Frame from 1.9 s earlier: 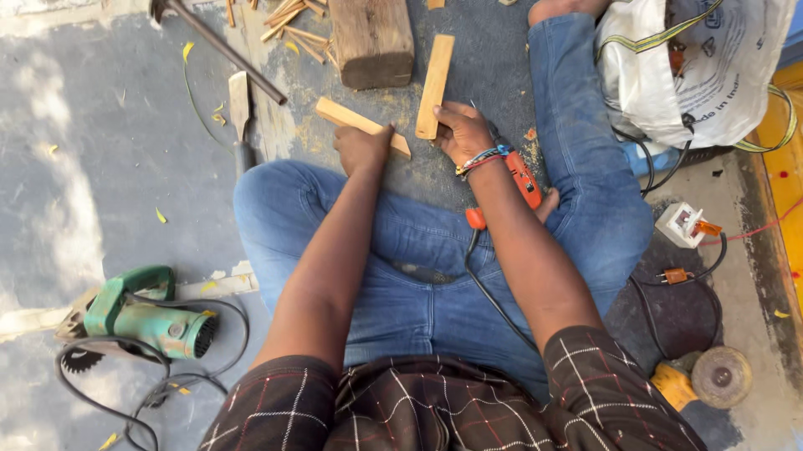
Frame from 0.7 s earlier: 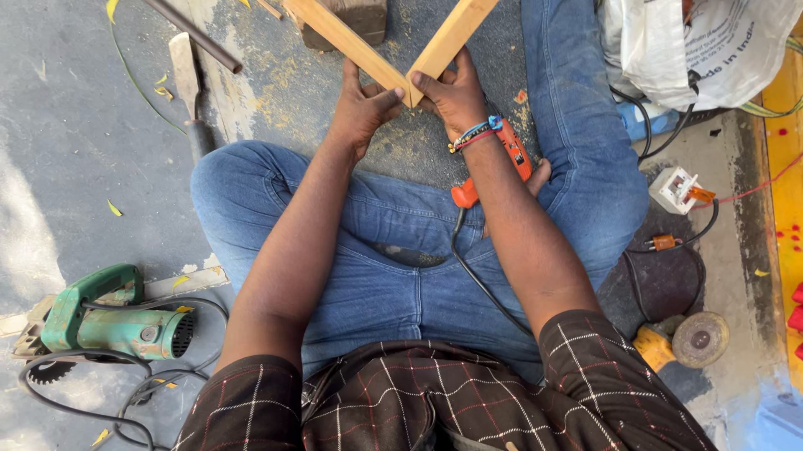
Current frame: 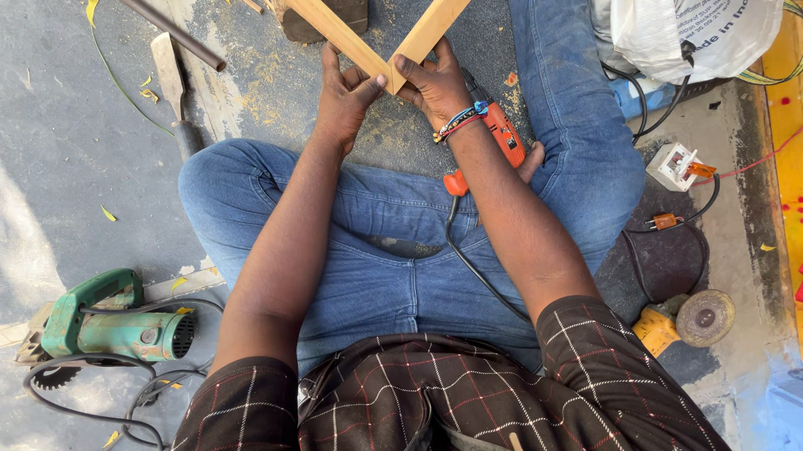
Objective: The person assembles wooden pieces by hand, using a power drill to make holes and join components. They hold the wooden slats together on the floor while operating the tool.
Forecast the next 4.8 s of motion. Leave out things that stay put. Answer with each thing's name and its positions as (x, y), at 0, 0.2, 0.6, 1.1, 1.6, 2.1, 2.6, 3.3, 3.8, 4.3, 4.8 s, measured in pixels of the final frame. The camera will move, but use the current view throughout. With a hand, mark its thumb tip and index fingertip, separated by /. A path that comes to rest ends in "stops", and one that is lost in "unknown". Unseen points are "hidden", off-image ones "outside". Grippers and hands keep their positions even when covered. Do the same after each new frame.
light wooden slat with mitred end: (336, 33) (338, 34) (332, 47) (333, 77) (323, 77) (324, 82) (325, 83) (329, 85) (339, 92) (326, 87) (319, 87)
light wooden slat with mitred end: (430, 29) (430, 32) (421, 38) (399, 51) (387, 48) (392, 49) (396, 38) (398, 40) (410, 48) (398, 44) (389, 41)
left hand: (380, 79)/(333, 36) (382, 78)/(336, 35) (383, 86)/(342, 58) (378, 93)/(380, 114) (351, 95)/(362, 71) (352, 95)/(361, 80) (352, 94)/(363, 81) (360, 112)/(343, 68) (385, 131)/(371, 113) (369, 116)/(364, 88) (365, 110)/(364, 90)
right hand: (400, 59)/(419, 30) (401, 60)/(422, 30) (395, 67)/(398, 63) (395, 79)/(399, 88) (389, 80)/(394, 68) (388, 76)/(396, 66) (386, 75)/(402, 60) (403, 104)/(414, 78) (420, 119)/(421, 79) (396, 90)/(403, 83) (380, 94)/(394, 86)

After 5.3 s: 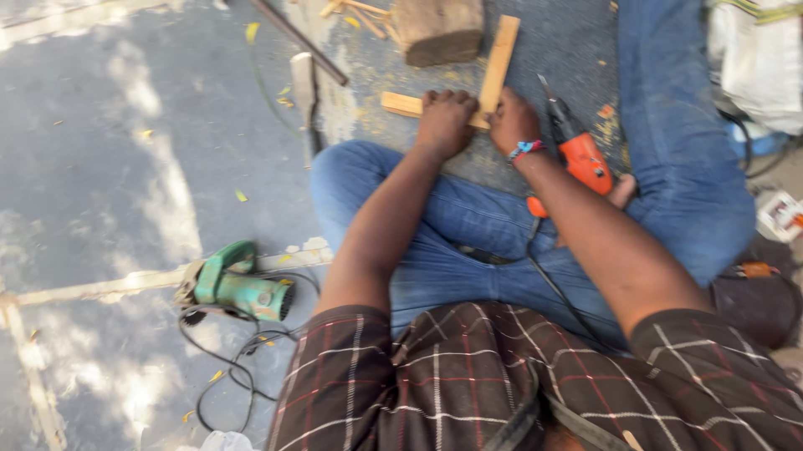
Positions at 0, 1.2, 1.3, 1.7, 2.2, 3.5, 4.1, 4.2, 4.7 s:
light wooden slat with mitred end: (434, 111) (436, 80) (434, 74) (435, 80) (445, 126) (480, 147) (454, 136) stops
light wooden slat with mitred end: (497, 70) (501, 26) (500, 18) (490, 28) (490, 62) (545, 60) (526, 94) (521, 94) (514, 98)
left hand: (468, 128)/(474, 111) (478, 89)/(468, 60) (474, 86)/(471, 62) (467, 91)/(471, 67) (482, 129)/(478, 101) (503, 105)/(520, 51) (479, 76)/(488, 78) (476, 76)/(485, 79) (473, 74)/(480, 84)
right hand: (486, 115)/(498, 104) (491, 92)/(499, 55) (491, 92)/(498, 50) (487, 96)/(491, 55) (500, 122)/(495, 91) (543, 100)/(559, 53) (516, 112)/(516, 63) (514, 111)/(514, 67) (506, 115)/(505, 75)

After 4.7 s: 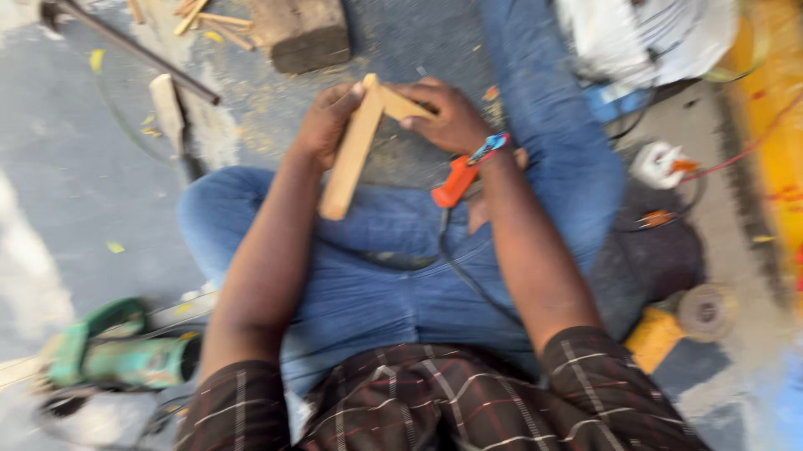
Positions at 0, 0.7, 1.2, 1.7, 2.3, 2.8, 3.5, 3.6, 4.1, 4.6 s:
light wooden slat with mitred end: (351, 150) (368, 156) (361, 154) (360, 155) (361, 154) (359, 154) (364, 160) (365, 159) (366, 160) (373, 168)
light wooden slat with mitred end: (405, 105) (420, 114) (415, 111) (414, 112) (414, 111) (415, 114) (417, 120) (417, 119) (420, 118) (431, 120)
left hand: (361, 87)/(373, 96) (393, 117)/(392, 113) (386, 111)/(384, 83) (384, 107)/(382, 91) (385, 106)/(382, 92) (384, 108)/(384, 93) (390, 118)/(388, 100) (389, 119)/(388, 100) (394, 119)/(392, 101) (396, 117)/(395, 100)
right hand: (400, 124)/(390, 84) (417, 133)/(405, 96) (411, 128)/(401, 93) (412, 127)/(401, 92) (410, 126)/(400, 93) (408, 130)/(399, 94) (412, 132)/(403, 101) (412, 131)/(402, 104) (416, 132)/(407, 101) (423, 135)/(414, 98)

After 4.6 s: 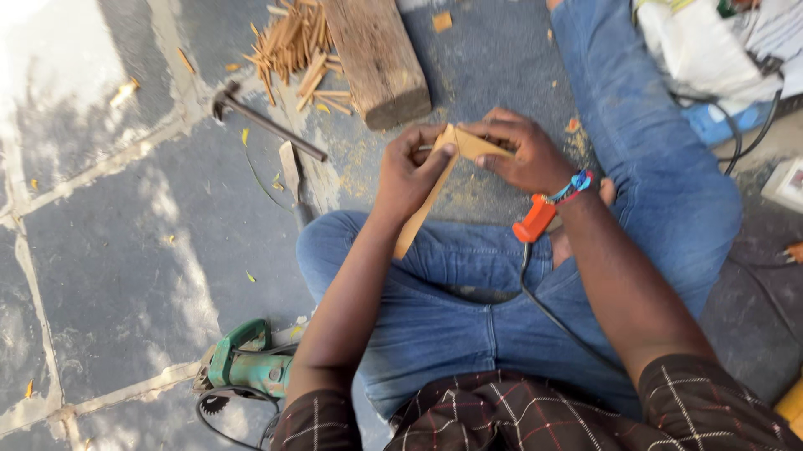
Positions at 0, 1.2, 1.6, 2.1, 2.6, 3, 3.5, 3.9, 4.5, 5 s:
light wooden slat with mitred end: (425, 194) (483, 227) (493, 197) (502, 171) (472, 154) (484, 170) (477, 181) (464, 181) (451, 176) (457, 175)
light wooden slat with mitred end: (481, 147) (498, 132) (437, 137) (446, 127) (406, 146) (405, 157) (407, 145) (404, 155) (401, 163) (402, 162)
left hand: (447, 145)/(446, 129) (467, 166)/(467, 139) (457, 138)/(448, 124) (470, 131)/(464, 109) (442, 115)/(437, 108) (440, 145)/(443, 130) (449, 138)/(455, 129) (447, 159)/(461, 139) stops
right hand: (474, 161)/(463, 127) (494, 149)/(492, 129) (462, 161)/(469, 108) (479, 138)/(481, 88) (464, 127)/(458, 101) (459, 155)/(464, 134) (457, 174)/(464, 149) (460, 167)/(467, 138) (452, 170)/(458, 150) (454, 167)/(460, 157)

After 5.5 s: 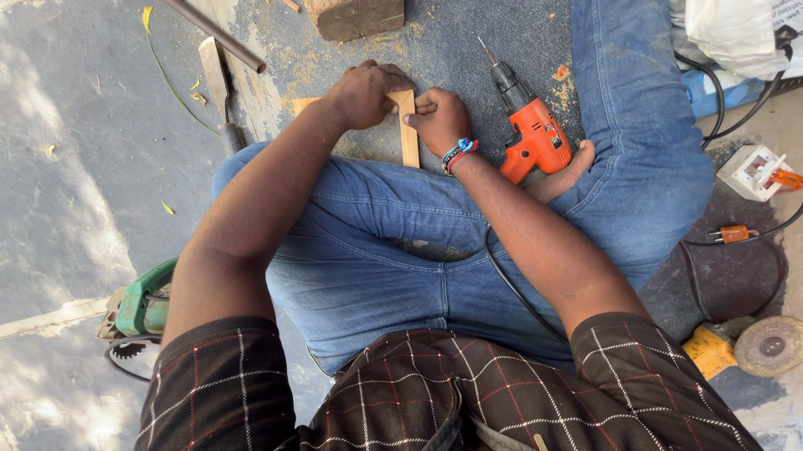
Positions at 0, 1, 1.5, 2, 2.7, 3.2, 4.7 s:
light wooden slat with mitred end: (409, 132) (429, 127) (422, 135) (422, 135) (422, 135) (422, 135) (409, 130)
light wooden slat with mitred end: (350, 105) (352, 102) (361, 98) (361, 98) (361, 98) (360, 122) (351, 113)
orange corded power drill: (538, 133) (538, 133) (538, 133) (547, 131) (541, 100) (550, 112) (529, 146)
left hand: (393, 109)/(414, 90) (409, 103)/(424, 87) (480, 54)/(471, 45) (497, 40)/(502, 43) outside (396, 104)/(396, 87) (406, 110)/(413, 97)
right hand: (405, 118)/(414, 110) (666, 95)/(672, 83) (575, 172)/(594, 146) (515, 174)/(543, 155) (571, 100)/(505, 107) (562, 113)/(521, 114) (525, 144)/(513, 145)

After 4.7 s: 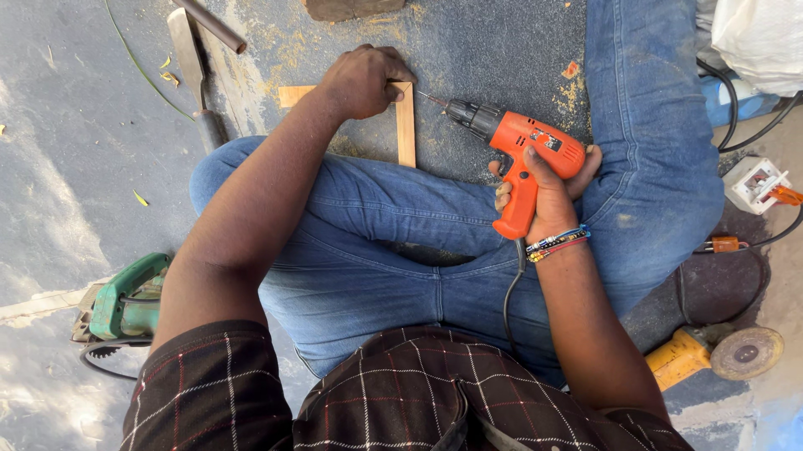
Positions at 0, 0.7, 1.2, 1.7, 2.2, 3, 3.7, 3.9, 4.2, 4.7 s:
light wooden slat with mitred end: (341, 95) (341, 95) (339, 98) (337, 99) (335, 100) (327, 104) stops
orange corded power drill: (534, 144) (531, 144) (535, 145) (535, 146) (534, 143) (527, 133) (518, 135) stops
left hand: (402, 97)/(410, 82) (401, 96)/(406, 84) (399, 101)/(407, 87) (400, 102)/(409, 89) (397, 103)/(405, 92) (387, 108)/(400, 95) stops
right hand: (531, 147)/(518, 142) (528, 148)/(525, 139) (531, 151)/(516, 145) (531, 153)/(517, 145) (523, 153)/(519, 142) (519, 149)/(501, 144) (514, 144)/(499, 141) (510, 150)/(497, 144) (512, 146)/(496, 142) (509, 131)/(495, 128)

